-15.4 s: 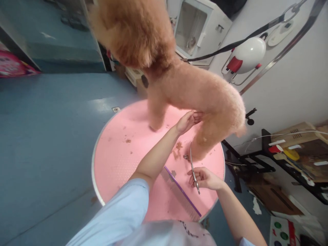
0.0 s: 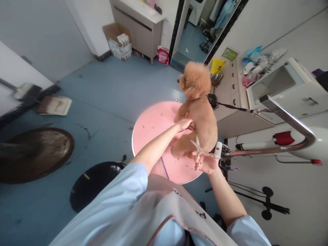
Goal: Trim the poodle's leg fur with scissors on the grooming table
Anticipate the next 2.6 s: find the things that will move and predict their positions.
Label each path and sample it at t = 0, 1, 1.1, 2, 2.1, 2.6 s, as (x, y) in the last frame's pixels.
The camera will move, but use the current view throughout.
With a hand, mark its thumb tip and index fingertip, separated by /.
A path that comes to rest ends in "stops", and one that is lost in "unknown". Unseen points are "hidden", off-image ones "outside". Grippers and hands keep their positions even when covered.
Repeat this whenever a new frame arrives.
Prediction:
silver grooming scissors: (198, 149) (190, 152) (189, 151) (183, 153) (181, 154) (178, 154)
right hand: (198, 152)/(193, 155) (191, 157)/(185, 156) (191, 158)/(184, 156) (188, 160)/(181, 160) (186, 162)/(180, 160) (179, 161)/(176, 163)

